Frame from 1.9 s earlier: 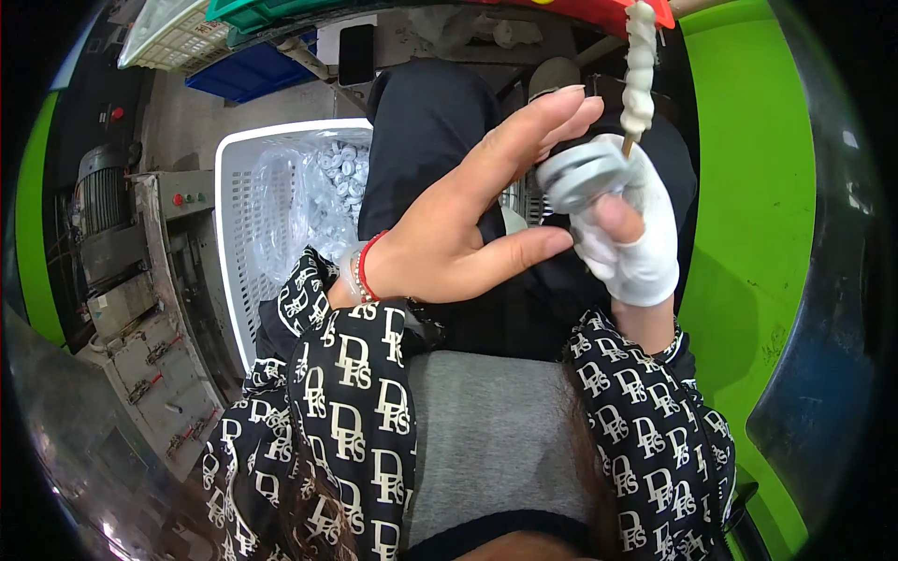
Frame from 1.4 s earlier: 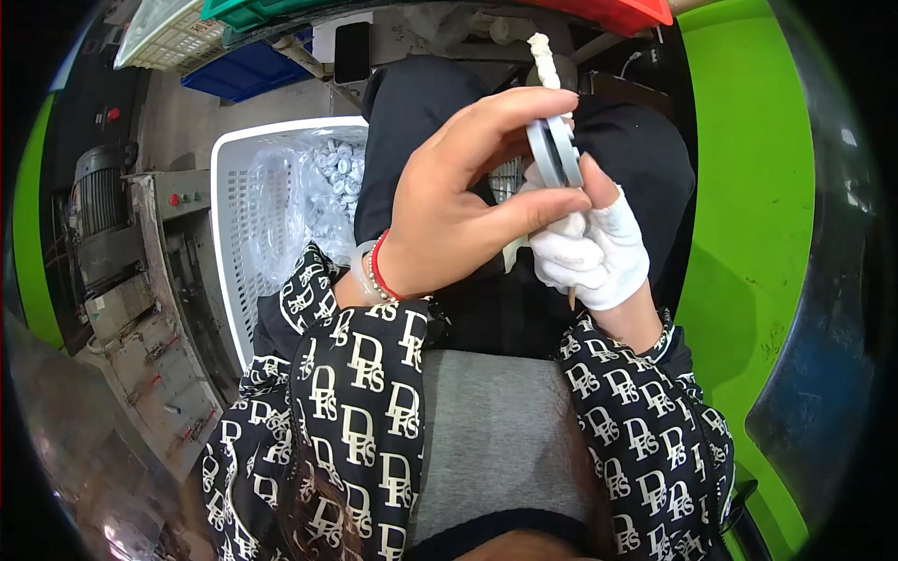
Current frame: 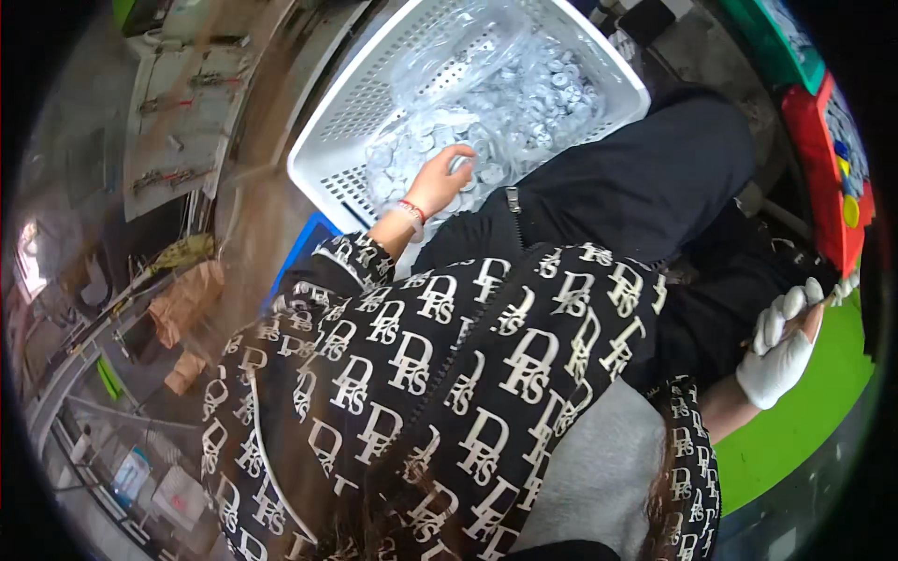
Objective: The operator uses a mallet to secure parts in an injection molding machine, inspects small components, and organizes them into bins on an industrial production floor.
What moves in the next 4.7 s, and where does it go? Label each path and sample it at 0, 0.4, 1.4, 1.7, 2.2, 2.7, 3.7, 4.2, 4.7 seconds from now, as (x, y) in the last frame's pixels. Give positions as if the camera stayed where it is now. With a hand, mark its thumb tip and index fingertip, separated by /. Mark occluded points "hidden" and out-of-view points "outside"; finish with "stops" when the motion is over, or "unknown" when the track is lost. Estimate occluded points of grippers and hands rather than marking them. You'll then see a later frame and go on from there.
stick with white coated tip: (840, 292) (852, 340) (844, 306) (849, 310) (721, 260) (716, 287) (729, 302) (865, 298) hidden
grey plastic disc with pegs: hidden hidden hidden (429, 142) (641, 170) (709, 238) (720, 250) (592, 130) (458, 178)
left hand: (470, 167)/(471, 160) (425, 208)/(429, 200) (424, 157)/(410, 146) (436, 153)/(416, 143) (608, 193)/(615, 132) (686, 252)/(723, 195) (691, 267)/(736, 211) (571, 167)/(558, 122) (460, 192)/(449, 170)
right hand: (818, 310)/(807, 280) (845, 342)/(842, 323) (844, 318)/(845, 297) (842, 317)/(841, 290) (732, 301)/(735, 284) (741, 331)/(758, 316) (765, 342)/(777, 324) unknown

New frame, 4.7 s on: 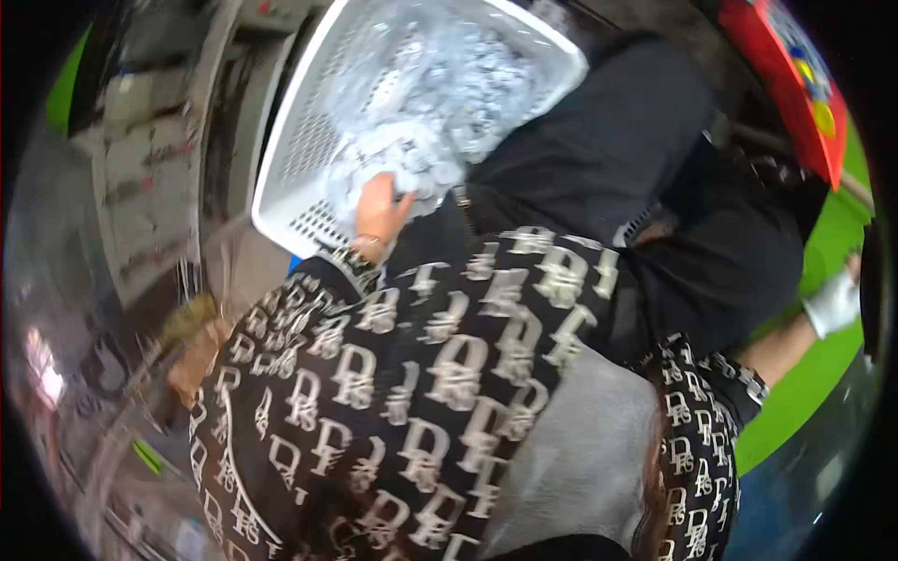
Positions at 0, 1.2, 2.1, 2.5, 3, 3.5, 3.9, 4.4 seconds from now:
handful of grey molded parts: hidden (670, 195) (762, 277) (613, 361) (461, 97) hidden hidden hidden
green sliding machine door with window and black handle: (814, 407) (814, 407) (814, 407) (814, 407) (814, 407) outside (783, 539) hidden
left hand: (408, 196)/(392, 179) (514, 83)/(475, 33) (627, 160)/(615, 96) (673, 268)/(725, 316) (445, 80)/(464, 85) (437, 108)/(439, 100) (570, 158)/(585, 142) (646, 229)/(683, 219)

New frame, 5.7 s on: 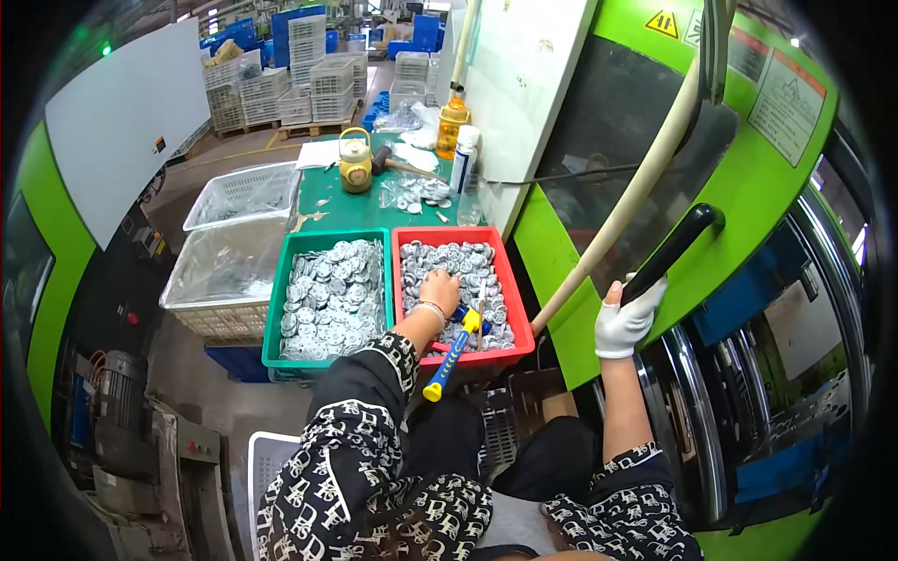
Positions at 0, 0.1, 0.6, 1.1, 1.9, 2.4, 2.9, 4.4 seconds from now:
green sliding machine door with window and black handle: (666, 182) (668, 180) (661, 189) (644, 228) (632, 319) stops
handful of small grey wheels: hidden hidden (421, 283) (419, 272) (476, 323) (541, 418) (546, 427) (538, 423)
small grey plastic wheel: hidden hidden hidden hidden hidden (553, 391) (574, 396) (784, 278)
left hand: (455, 289)/(451, 286) (455, 288)/(451, 286) (417, 254)/(422, 261) (406, 258)/(423, 253) (475, 296)/(486, 302) (537, 383)/(556, 386) (563, 398)/(567, 391) (535, 396)/(555, 399)
right hand: (619, 286)/(667, 271) (619, 286)/(666, 272) (612, 282)/(658, 268) (608, 283)/(658, 267) (596, 331)/(626, 303) (580, 398)/(585, 386) (582, 398)/(575, 387) (783, 276)/(787, 269)

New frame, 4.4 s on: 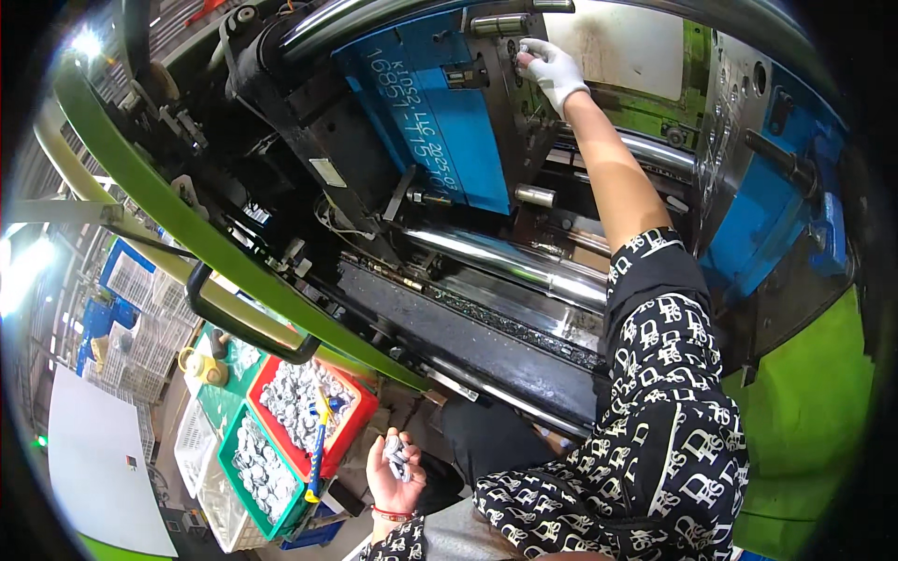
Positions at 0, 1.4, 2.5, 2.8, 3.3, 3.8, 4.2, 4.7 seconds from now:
handful of small grey wheels: (397, 457) (427, 405) (419, 416) (424, 427) (443, 455) (445, 454) (441, 457) (427, 416)
small grey plastic wheel: hidden hidden (410, 375) (457, 184) (528, 79) (521, 76) hidden hidden
left hand: (377, 441)/(390, 431) (393, 379)/(432, 372) (397, 383)/(422, 387) (402, 398)/(425, 395) (430, 433)/(443, 432) (433, 433)/(445, 433) (428, 435)/(440, 434) (392, 385)/(431, 372)
right hand: (516, 55)/(517, 42) (446, 271)/(431, 248) (413, 385)/(398, 369) (471, 191)/(462, 163) (529, 81)/(529, 70) (518, 80)/(527, 64) (524, 83)/(525, 76) (433, 359)/(411, 335)

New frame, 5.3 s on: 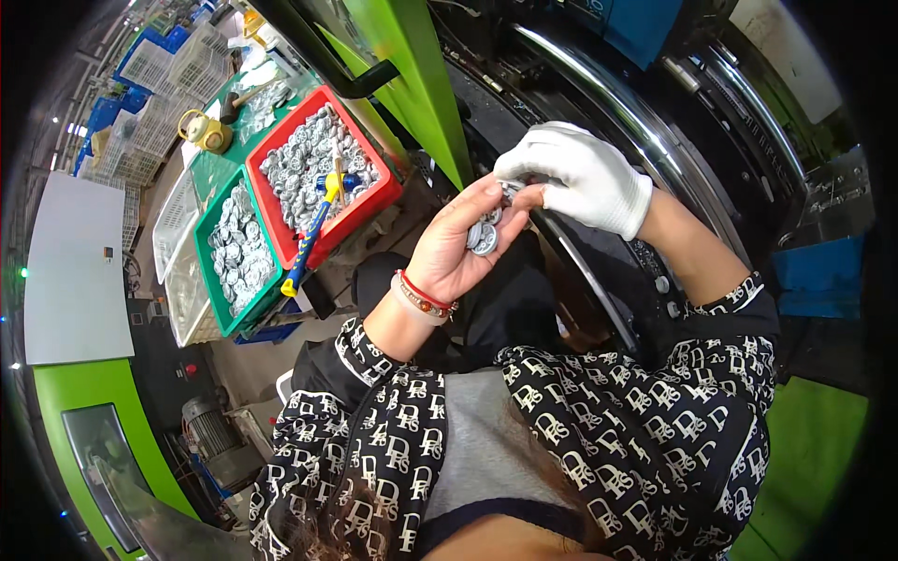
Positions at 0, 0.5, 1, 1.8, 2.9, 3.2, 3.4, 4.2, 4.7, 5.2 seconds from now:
handful of small grey wheels: (484, 231) (489, 227) (484, 229) (455, 258) (429, 260) (430, 262) (434, 260) (493, 218) stops
small grey plastic wheel: (511, 189) (504, 177) (498, 164) (727, 23) (706, 6) (705, 6) hidden hidden hidden hidden
small grey plastic wheel: hidden hidden hidden hidden hidden hidden hidden (524, 181) (519, 164) (513, 153)
left hand: (486, 182)/(520, 170) (493, 179)/(500, 157) (484, 172)/(500, 180) (460, 220)/(478, 220) (423, 229)/(441, 227) (425, 232)/(442, 231) (428, 230)/(444, 229) (479, 163)/(529, 168) (486, 163)/(511, 179) (495, 162)/(511, 150)
right hand: (529, 194)/(511, 171) (511, 189)/(506, 169) (514, 167)/(509, 143) (728, 22)/(735, 16) (701, 5)/(712, 1) (706, 9)/(713, 8) (699, 19)/(707, 6) (541, 192)/(510, 161) (542, 175)/(515, 147) (530, 169)/(519, 128)

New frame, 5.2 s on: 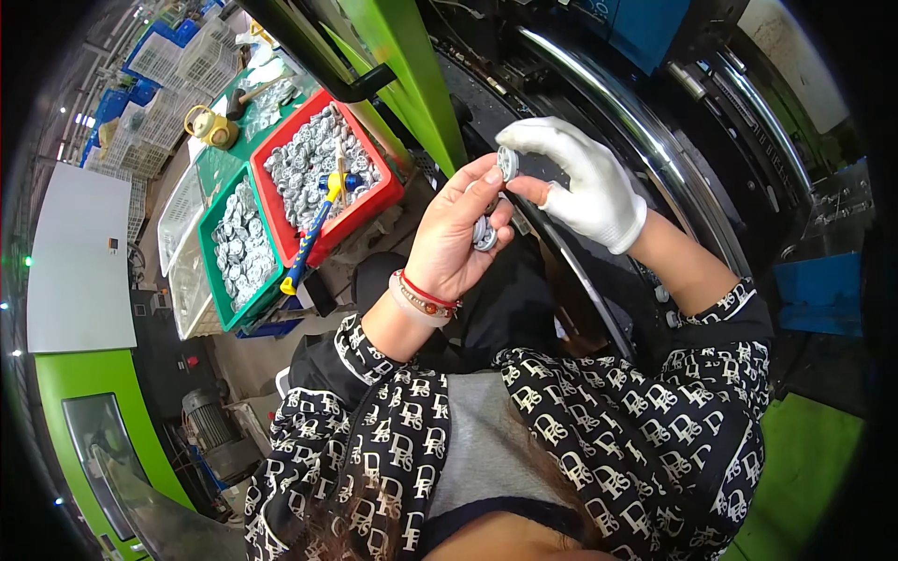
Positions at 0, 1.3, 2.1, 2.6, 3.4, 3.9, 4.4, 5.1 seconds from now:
handful of small grey wheels: (484, 230) (482, 296) (484, 298) (488, 297) (480, 222) (474, 234) (491, 277) (495, 302)
small grey plastic wheel: hidden hidden hidden hidden (495, 149) (508, 175) (705, 5) (745, 1)
left hand: (489, 173)/(506, 160) (498, 273)/(509, 278) (500, 275)/(512, 278) (503, 268)/(515, 278) (455, 148)/(494, 147) (482, 170)/(504, 181) (511, 234)/(523, 258) (517, 272)/(523, 284)

